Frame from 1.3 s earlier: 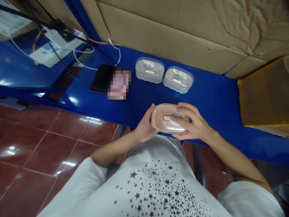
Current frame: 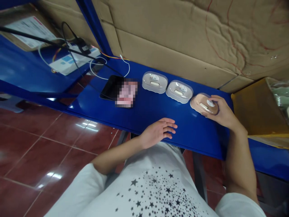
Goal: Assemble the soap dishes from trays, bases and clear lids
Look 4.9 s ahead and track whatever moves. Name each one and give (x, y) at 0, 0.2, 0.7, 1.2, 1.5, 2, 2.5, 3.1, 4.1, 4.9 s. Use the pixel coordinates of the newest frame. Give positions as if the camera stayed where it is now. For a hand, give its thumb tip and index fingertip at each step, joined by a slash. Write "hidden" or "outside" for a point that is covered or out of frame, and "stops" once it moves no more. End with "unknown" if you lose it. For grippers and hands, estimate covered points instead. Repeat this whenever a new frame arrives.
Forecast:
clear oval lid with sticker: (155, 80) (155, 80) (151, 79) (143, 103) (150, 86) (152, 87) stops
grey slotted soap tray: (155, 84) (155, 84) (150, 83) (153, 121) (153, 123) (148, 120) (150, 115) (148, 100) stops
cream soap dish base: hidden hidden hidden (154, 131) (153, 129) (148, 129) (150, 127) (147, 125) (144, 121) (144, 121)
grey slotted soap tray: (179, 93) (179, 93) (179, 93) (179, 93) (179, 93) (179, 93) (179, 93) (179, 93) (178, 94) (173, 128)
cream soap dish base: (179, 93) (179, 93) (179, 93) (179, 93) (179, 93) (179, 93) (179, 93) (179, 93) (178, 95) (172, 129)
left hand: (166, 122)/(173, 123) (167, 123)/(173, 123) (152, 115)/(162, 114) (130, 110)/(152, 109) (136, 113)/(153, 113) (136, 114)/(150, 114) (137, 114)/(150, 113) (141, 125)/(139, 112) (158, 134)/(166, 121) (156, 118)/(171, 120)
right hand: (202, 113)/(207, 100) (201, 113)/(207, 96) (152, 92)/(147, 70) (146, 119)/(135, 92) (147, 95)/(145, 79) (148, 134)/(144, 124) (153, 118)/(150, 117) (144, 118)/(140, 111) (180, 102)/(179, 82) (176, 102)/(175, 88)

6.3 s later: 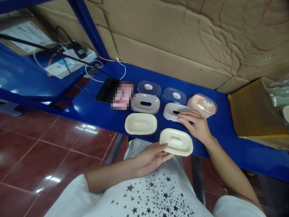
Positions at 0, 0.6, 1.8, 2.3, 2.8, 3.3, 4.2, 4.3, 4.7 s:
grey slotted soap tray: (176, 112) (174, 107) stops
cream soap dish base: (176, 142) (173, 127) (168, 126) stops
clear oval lid with sticker: (203, 104) (203, 104) (204, 96) (199, 99) stops
peach slotted soap tray: (201, 107) (201, 107) (178, 142) (175, 139) (180, 142) (200, 116) (198, 115) stops
cream soap dish base: (201, 107) (201, 107) (178, 142) (175, 141) (176, 154) (185, 153) (201, 135) (201, 137) (196, 135)
left hand: (168, 143)/(175, 139) (171, 148)/(178, 148) (158, 127)/(181, 131) (157, 125)/(176, 130) (169, 144)/(184, 141) (179, 153)/(189, 148) (137, 143)/(143, 135) (129, 136)/(130, 126) (137, 136)/(135, 120)
right hand: (179, 120)/(176, 118) (173, 141)/(167, 136) (198, 106)/(202, 90) (183, 144)/(176, 126) (185, 158)/(178, 143) (201, 125)/(198, 118) (205, 145)/(199, 136) (201, 146)/(197, 136) (189, 139)/(185, 132)

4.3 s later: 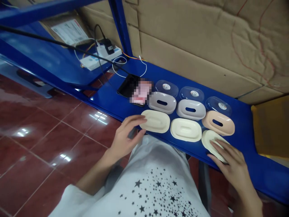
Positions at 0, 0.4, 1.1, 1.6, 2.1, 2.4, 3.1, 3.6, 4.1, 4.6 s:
clear oval lid with sticker: (167, 89) (167, 89) (167, 89) (167, 89) (167, 89) (167, 89) (165, 85) (155, 110) (152, 119) (151, 119)
grey slotted soap tray: (162, 103) (162, 103) (162, 103) (162, 103) (161, 99) (152, 120) (156, 124) (153, 121) (152, 122) (151, 121)
cream soap dish base: (155, 121) (155, 121) (157, 131) (155, 124) (153, 126) (151, 126) (155, 125) (152, 121) stops
cream soap dish base: (217, 145) (214, 142) (210, 139) stops
left hand: (145, 131)/(148, 122) (151, 132)/(150, 117) (151, 141)/(143, 119) (151, 126)/(155, 118) (145, 121)/(151, 117) (132, 113)/(152, 115) (140, 116)/(150, 117) (136, 114)/(151, 114) (137, 116)/(154, 116) (135, 116)/(155, 115)
right hand: (214, 155)/(212, 143) (203, 145)/(200, 137) (170, 135)/(160, 131) (167, 144)/(163, 125) (166, 108)/(163, 103) (162, 131)/(156, 125) (164, 97)/(162, 80) (157, 122)/(152, 99) (153, 134)/(149, 113) (152, 139)/(149, 111)

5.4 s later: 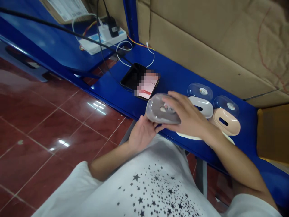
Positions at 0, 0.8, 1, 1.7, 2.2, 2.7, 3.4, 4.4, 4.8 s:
clear oval lid with sticker: (163, 107) (174, 80) stops
grey slotted soap tray: (163, 111) (173, 84) stops
cream soap dish base: (163, 112) (173, 84) stops
clear oval lid with sticker: (200, 92) (200, 92) (200, 92) (200, 92) (200, 92) (198, 97) (173, 128) (176, 132) (200, 96)
grey slotted soap tray: (200, 108) (200, 108) (200, 108) (177, 122) (170, 127) (173, 128) (172, 131) (175, 134) (198, 100)
cream soap dish base: (189, 133) (191, 127) (180, 129) (164, 129) (169, 130) (173, 128) (171, 131) (174, 134) (198, 101)
left hand: (145, 113)/(158, 110) (160, 121)/(166, 118) (163, 127)/(170, 121) (158, 117)/(169, 118) (155, 115)/(166, 119) (158, 118)/(168, 120) (156, 117)/(172, 121) (158, 118)/(173, 120) (164, 123)/(175, 127)
right hand: (163, 122)/(161, 96) (185, 139)/(182, 134) (177, 142)/(170, 135) (176, 134)/(172, 120) (176, 137)/(170, 124) (195, 107)/(199, 95) (177, 144)/(175, 128) (177, 146)/(176, 129) (198, 107)/(202, 91)

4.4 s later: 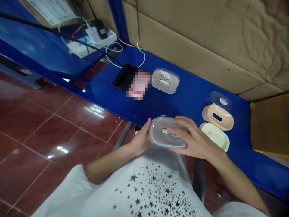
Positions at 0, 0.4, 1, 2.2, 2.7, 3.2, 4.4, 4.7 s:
clear oval lid with sticker: (168, 131) (192, 94) stops
grey slotted soap tray: (168, 133) (191, 98) stops
cream soap dish base: (167, 133) (191, 98) stops
clear oval lid with sticker: (219, 101) (219, 101) (219, 101) (219, 101) (220, 100) (224, 107) (184, 126) (214, 106)
peach slotted soap tray: (218, 118) (218, 118) (218, 118) (175, 122) (178, 125) (179, 127) (183, 128) (211, 110)
cream soap dish base: (215, 137) (215, 137) (215, 136) (174, 124) (177, 127) (178, 128) (181, 127) (210, 110)
left hand: (151, 117)/(167, 119) (157, 123)/(168, 126) (161, 125)/(172, 126) (160, 112)/(173, 117) (164, 115)/(170, 115) (165, 113)/(173, 115) (167, 114)/(183, 118) (170, 118)/(178, 114)
right hand: (172, 145)/(168, 128) (192, 104)/(194, 89) (206, 145)/(205, 137) (169, 136)/(159, 123) (216, 112)/(221, 102) (222, 113)/(227, 103) (182, 140)/(190, 123) (206, 122)/(221, 105)

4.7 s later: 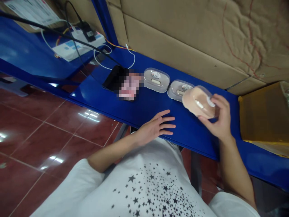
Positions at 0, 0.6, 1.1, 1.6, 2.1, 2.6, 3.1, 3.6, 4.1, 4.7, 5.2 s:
clear oval lid with sticker: (181, 89) (181, 89) (181, 88) (167, 110) (181, 89) (181, 91) (181, 91) (181, 91) (181, 91) hidden hidden
grey slotted soap tray: (179, 93) (179, 93) (180, 92) (166, 114) (165, 114) (162, 115) (172, 117) (172, 118) (180, 104) (176, 106) (176, 106)
cream soap dish base: (180, 93) (180, 93) (180, 92) (165, 115) (165, 116) (162, 119) (171, 124) (170, 128) (170, 125) stops
clear oval lid with sticker: (202, 101) (211, 101) (215, 101) stops
peach slotted soap tray: (199, 104) (210, 104) (213, 103) stops
cream soap dish base: (199, 105) (210, 105) (210, 105) (211, 104) (211, 104) (211, 104) (211, 104) (211, 104) (211, 104) (211, 104) hidden
left hand: (162, 116)/(170, 112) (165, 122)/(172, 122) (163, 117)/(171, 115) (149, 105)/(169, 108) (148, 104)/(166, 106) (149, 106)/(168, 111) (167, 124)/(160, 101) (168, 133)/(161, 102) (164, 137)/(168, 118) (161, 133)/(167, 117) (136, 99)/(146, 96)
right hand: (197, 117)/(209, 100) (209, 112)/(219, 97) (180, 100)/(183, 80) (171, 125)/(165, 98) (180, 100)/(184, 83) (163, 129)/(157, 120) (178, 123)/(171, 117) (180, 123)/(171, 117) (180, 114)/(172, 111) (163, 96)/(158, 83) (155, 97)/(150, 70)

